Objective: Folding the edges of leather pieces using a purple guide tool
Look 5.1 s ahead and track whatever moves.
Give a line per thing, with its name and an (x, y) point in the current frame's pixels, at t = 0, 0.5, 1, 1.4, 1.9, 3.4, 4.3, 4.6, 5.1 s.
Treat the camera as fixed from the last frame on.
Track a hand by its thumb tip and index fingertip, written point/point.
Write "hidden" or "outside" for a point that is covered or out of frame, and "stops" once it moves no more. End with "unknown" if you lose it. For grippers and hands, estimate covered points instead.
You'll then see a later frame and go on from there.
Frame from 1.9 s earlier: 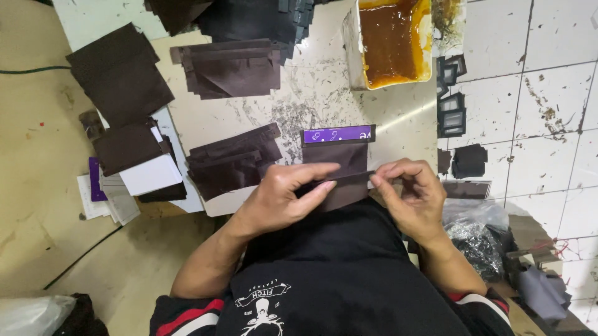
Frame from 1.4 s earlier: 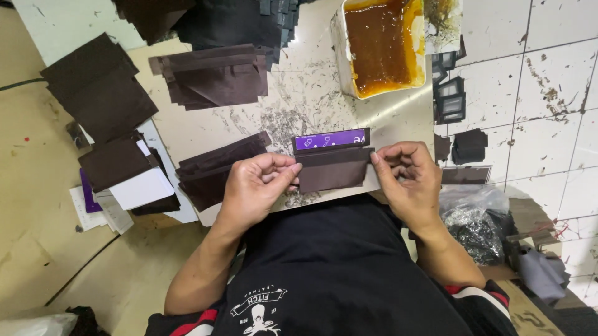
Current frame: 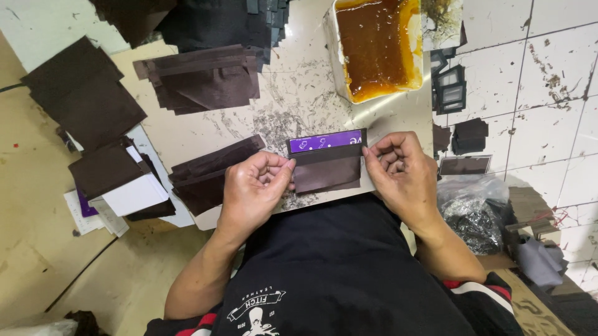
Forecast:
purple guide strip: (325, 141) (325, 141) (325, 141) (325, 141) (325, 141) (325, 141) (323, 139) (329, 134) (346, 119)
dark brown leather pocket piece: (327, 170) (324, 171) (324, 171) (323, 171) (324, 171) (323, 174) (322, 189) (326, 191) (332, 162)
dark brown tabbed leather piece: (327, 135) (327, 135) (327, 135) (327, 135) (327, 135) (327, 135) (322, 153) (320, 154) (343, 129)
left hand: (290, 165)/(290, 166) (287, 168)/(289, 168) (286, 167)/(287, 169) (287, 166)/(287, 169) (280, 167)/(271, 173) (329, 229)/(322, 196) (346, 218)/(340, 188) (350, 217)/(337, 183) (333, 151)/(326, 127)
right hand: (367, 150)/(382, 148) (366, 150)/(381, 147) (367, 150)/(381, 146) (367, 150)/(381, 147) (376, 152)/(382, 146) (314, 221)/(329, 174) (350, 160)/(355, 136) (356, 149)/(363, 147) (366, 146)/(377, 148)

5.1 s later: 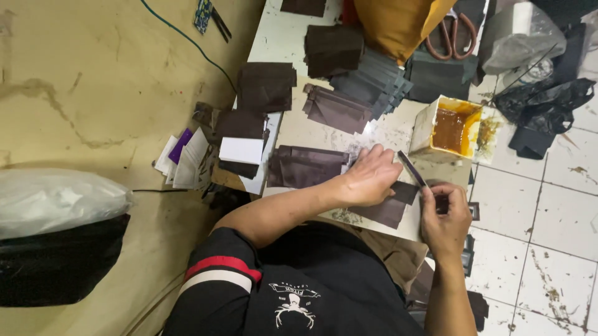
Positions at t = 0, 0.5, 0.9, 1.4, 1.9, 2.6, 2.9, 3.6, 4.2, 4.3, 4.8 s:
purple guide strip: (414, 171) (400, 170) (399, 170) (399, 168) (404, 172) (417, 172) (417, 173) (437, 183) (426, 193) (410, 193) (392, 184)
dark brown leather pocket piece: (385, 203) (309, 138) (272, 80) hidden hidden hidden hidden hidden hidden hidden hidden
dark brown tabbed leather piece: (397, 191) (319, 128) (281, 70) hidden hidden hidden hidden hidden hidden hidden hidden
dark brown tabbed leather piece: (304, 7) (304, 7) (304, 7) outside (317, 5) (314, 3) (312, 4) (388, 203) (383, 201) (383, 203) (379, 208)
left hand: (390, 195)/(394, 175) (310, 122)/(316, 120) (276, 62)/(277, 55) outside outside outside outside (398, 178)/(401, 178) (381, 179)/(387, 169) (366, 182)/(373, 175) (373, 180)/(378, 168)
right hand: (426, 188)/(433, 192) (417, 187)/(421, 189) (416, 186)/(420, 188) (415, 184)/(418, 186) (422, 189)/(423, 184) (425, 189)/(436, 177) (428, 187)/(438, 175) (453, 195)/(461, 186) (448, 199)/(453, 190) (433, 196)/(437, 187) (413, 187)/(414, 177)

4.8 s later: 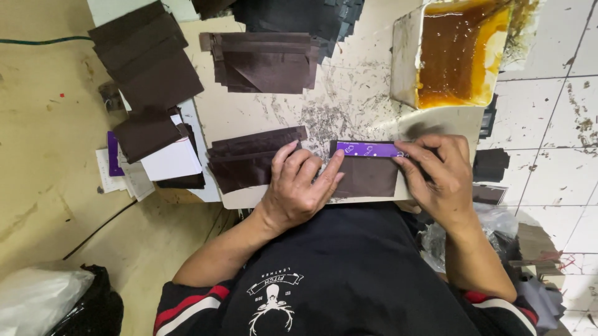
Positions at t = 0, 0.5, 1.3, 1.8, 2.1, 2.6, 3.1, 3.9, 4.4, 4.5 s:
left hand: (339, 173)/(341, 155) (339, 171)/(341, 151) (339, 169)/(342, 148) (339, 169)/(341, 148) (340, 168)/(342, 148) (338, 170)/(340, 149) (337, 171)/(337, 151) (337, 170)/(336, 150) (345, 254)/(341, 212) (328, 255)/(322, 204)
right hand: (396, 156)/(396, 143) (395, 155)/(395, 141) (406, 153)/(410, 145) (406, 150)/(408, 145) (406, 149)/(408, 145) (404, 152)/(403, 149) (367, 163)/(364, 151) (371, 166)/(360, 153) (342, 199)/(343, 194) (340, 200)/(341, 197)

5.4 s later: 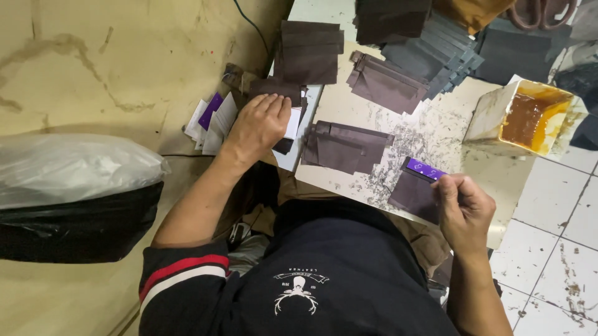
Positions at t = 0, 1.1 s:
dark brown leather pocket piece: (276, 94) (429, 205)
left hand: (275, 117)/(288, 101) (413, 202)/(422, 185)
right hand: (444, 180)/(436, 192) (461, 217)/(463, 217)

